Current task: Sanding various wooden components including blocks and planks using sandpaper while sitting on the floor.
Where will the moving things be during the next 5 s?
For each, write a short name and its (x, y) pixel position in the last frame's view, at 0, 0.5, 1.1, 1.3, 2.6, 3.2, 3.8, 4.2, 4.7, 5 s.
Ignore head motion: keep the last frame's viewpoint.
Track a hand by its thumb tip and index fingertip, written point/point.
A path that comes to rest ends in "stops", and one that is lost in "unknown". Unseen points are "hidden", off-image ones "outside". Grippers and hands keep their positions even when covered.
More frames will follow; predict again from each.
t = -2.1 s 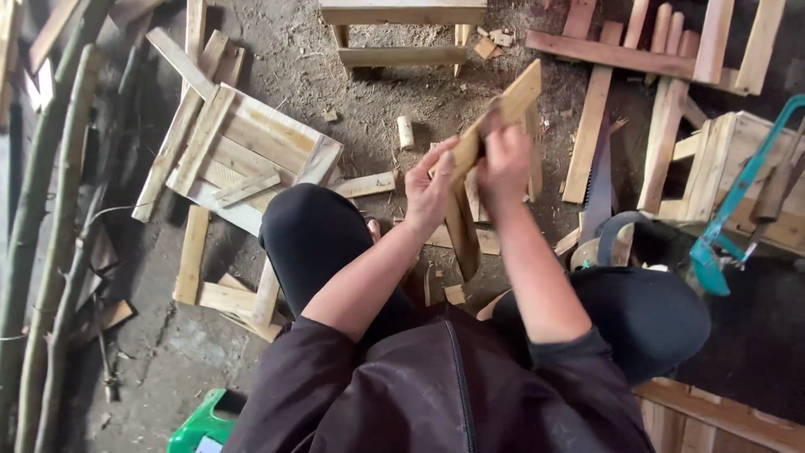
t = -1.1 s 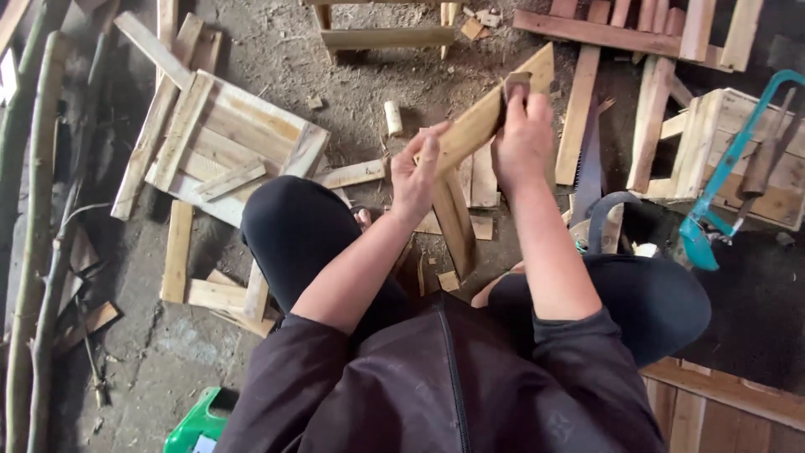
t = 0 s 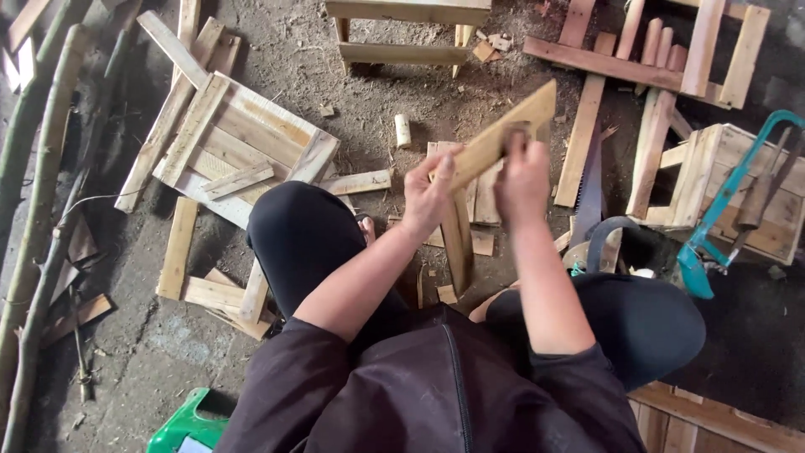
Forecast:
U-shaped wooden frame: (494, 141) (492, 148) (486, 122) (484, 138) (488, 125) (480, 127) (482, 111) (451, 136) (457, 124) (444, 112)
reddish sandpaper piece: (516, 133) (529, 128) (458, 154) (524, 129) (506, 150) (517, 258) stops
left hand: (451, 155)/(460, 145) (454, 156)/(464, 148) (435, 141)/(449, 132) (436, 148)/(446, 142) (426, 138)/(436, 138) (403, 121)/(409, 121) (428, 130)/(433, 116) (424, 140)/(419, 127) (352, 137)/(342, 131) (453, 213)/(444, 136)
right hand: (518, 132)/(503, 144) (530, 125)/(513, 141) (451, 160)/(436, 162) (524, 148)/(525, 130) (524, 139)/(521, 155) (541, 189)/(542, 181) (441, 170)/(452, 150) (480, 183)/(486, 159) (505, 182)/(514, 157) (432, 170)/(435, 149)

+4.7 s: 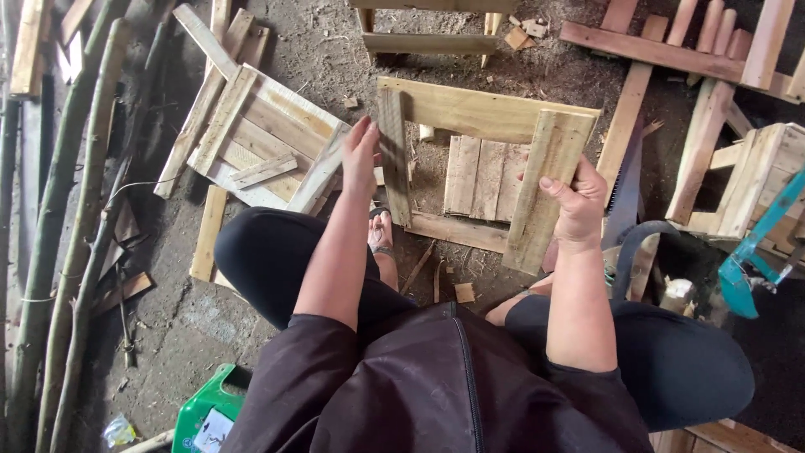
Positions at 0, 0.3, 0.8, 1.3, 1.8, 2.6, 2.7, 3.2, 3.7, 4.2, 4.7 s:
U-shaped wooden frame: (484, 116) (467, 105) (445, 44) outside (415, 16) (421, 27) (424, 24) (436, 12) (431, 8) (427, 9) (422, 25)
left hand: (375, 125)/(366, 118) (473, 215)/(470, 128) (396, 86)/(389, 59) (342, 19)/(339, 7) (354, 18)/(351, 5) (365, 15)/(349, 7) (368, 22)/(356, 7) (373, 12)/outside (364, 12)/outside (364, 12)/outside (375, 24)/(323, 7)
right hand: (534, 181)/(546, 153) (452, 169)/(457, 145) (486, 184)/(494, 156) (497, 196)/(500, 172) (477, 200)/(475, 177) (474, 206)/(469, 185) (471, 207)/(465, 186) (463, 211)/(457, 188) (462, 215)/(453, 191) (461, 217)/(453, 197) (496, 208)/(492, 188)

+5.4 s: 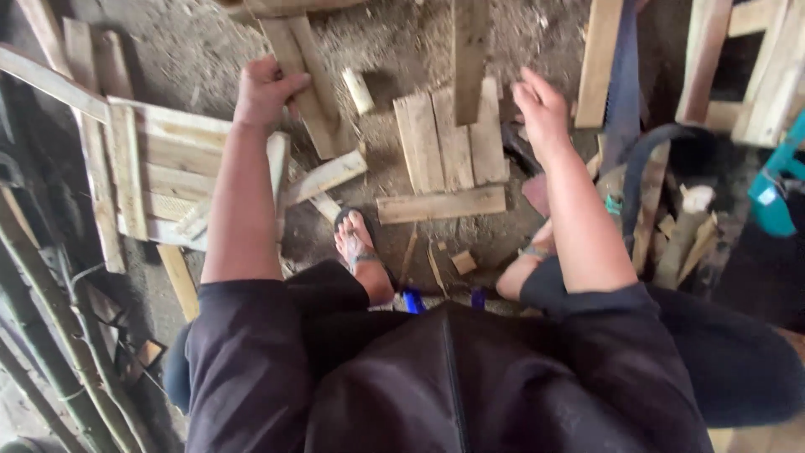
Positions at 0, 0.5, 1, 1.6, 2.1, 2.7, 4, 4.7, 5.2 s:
U-shaped wooden frame: (302, 69) (416, 79) (368, 156) (367, 157) (442, 92) (442, 84) (426, 78) (403, 86) (400, 95)
short wooden plank: (441, 205) (441, 205) (432, 220) (458, 246) (439, 179) (438, 167) (433, 163) (423, 163) (427, 166)
left hand: (304, 81)/(298, 78) (364, 151)/(358, 149) (363, 150)/(363, 149) (363, 147)/(362, 145) (364, 137)/(373, 140) (382, 164)/(383, 158) (354, 157)/(355, 151) (348, 167)/(349, 165) (349, 177)/(349, 168)
right hand: (518, 91)/(525, 72) (501, 161)/(503, 141) (452, 237)/(432, 215) (472, 248)/(473, 233) (459, 175)/(461, 163) (504, 137)/(494, 132) (508, 156)/(510, 156) (496, 145)/(497, 144) (501, 151)/(498, 147)

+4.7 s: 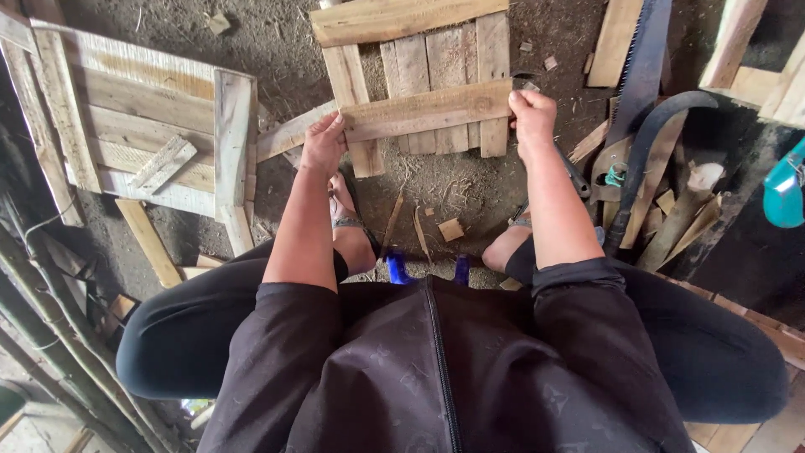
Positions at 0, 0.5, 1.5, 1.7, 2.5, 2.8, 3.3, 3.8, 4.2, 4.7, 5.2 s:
U-shaped wooden frame: (409, 16) (405, 27) outside outside (341, 26) outside outside outside (333, 22) (331, 28) (334, 33)
short wooden plank: (426, 111) (431, 115) (421, 65) (422, 63) (419, 57) (415, 65) (416, 64) (421, 52) (418, 61) (416, 63) (420, 58)
left hand: (343, 114)/(344, 112) (345, 126)/(344, 114) (329, 79)/(333, 71) (329, 77)/(336, 75) (321, 72)/(318, 69) (311, 72)/(294, 56) (315, 76)/(306, 67) (323, 69)/(324, 68) (329, 73)/(329, 72) stops
right hand: (512, 95)/(512, 93) (516, 102)/(513, 97) (512, 45)/(506, 46) (514, 46)/(509, 42) (514, 36)/(509, 40) (509, 54)/(517, 44) (515, 48)/(517, 38) (523, 33)/(517, 37) (512, 48)/(511, 40) (508, 45)/(508, 41) (510, 35)/(513, 32)

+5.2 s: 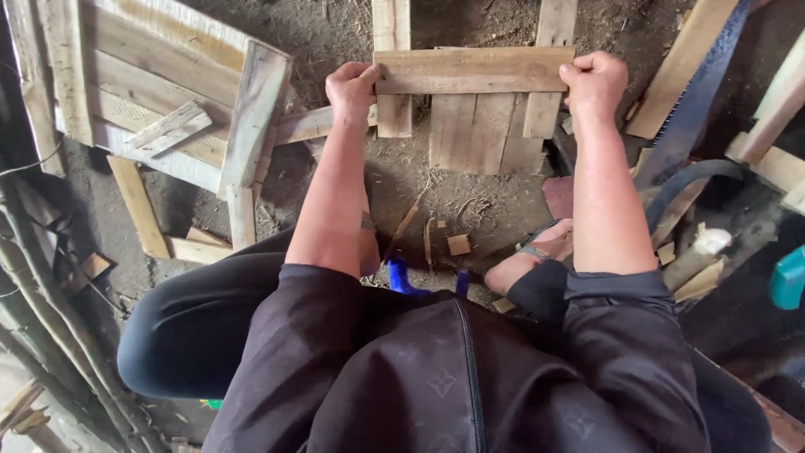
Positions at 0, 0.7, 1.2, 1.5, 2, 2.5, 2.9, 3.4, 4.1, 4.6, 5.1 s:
U-shaped wooden frame: (392, 25) (390, 43) (379, 43) (443, 9) (454, 16) (499, 21) (538, 12) (572, 23) outside outside outside
short wooden plank: (473, 70) (470, 89) (456, 97) (457, 99) (456, 106) (492, 112) (521, 114) (542, 116) (500, 68) (481, 14) (415, 30)
long wooden plank: (680, 67) (680, 67) (680, 67) (680, 67) (680, 67) (680, 67) (680, 67) (680, 67) (732, 26) outside (421, 95)
left hand: (375, 68)/(375, 69) (375, 81)/(374, 69) (364, 97)/(362, 84) (365, 99)/(364, 88) (366, 105)/(365, 94) (404, 104)/(406, 96) (438, 107)/(438, 96) (461, 95)/(465, 83) (398, 36)/(394, 24) (333, 6)/outside (256, 52)/(241, 29)
right hand: (566, 69)/(570, 67) (560, 92)/(560, 81) (541, 96)/(543, 84) (544, 96)/(546, 84) (541, 108)/(541, 98) (578, 117)/(579, 104) (607, 121)/(612, 109) (615, 134)/(625, 125) (622, 126)/(671, 112) (554, 86)/(565, 93) (371, 167)/(372, 161)

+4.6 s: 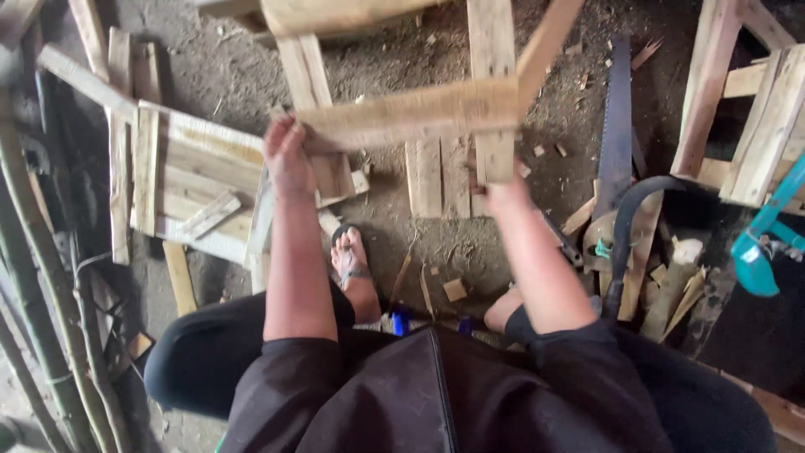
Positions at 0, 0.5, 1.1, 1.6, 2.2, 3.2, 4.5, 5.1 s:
U-shaped wooden frame: (352, 10) (242, 114) (426, 105) (414, 113) (422, 128) (428, 125) stops
short wooden plank: (409, 115) (356, 134) (424, 183) (418, 185) (412, 196) (424, 189) stops
long wooden plank: (543, 53) (376, 173) (375, 143) stops
left hand: (302, 124)/(294, 118) (246, 159)/(236, 147) (353, 173)/(351, 164) (349, 186)/(348, 178) (347, 184)/(348, 180) (384, 209)/(351, 167) (387, 218)/(343, 175) (383, 216)/(352, 181)
right hand: (481, 154)/(492, 158) (354, 236)/(357, 231) (490, 192)/(500, 172) (473, 192)/(489, 171) (481, 208)/(483, 193) (488, 201)/(509, 185) (466, 227)/(494, 190) (466, 224)/(492, 187)

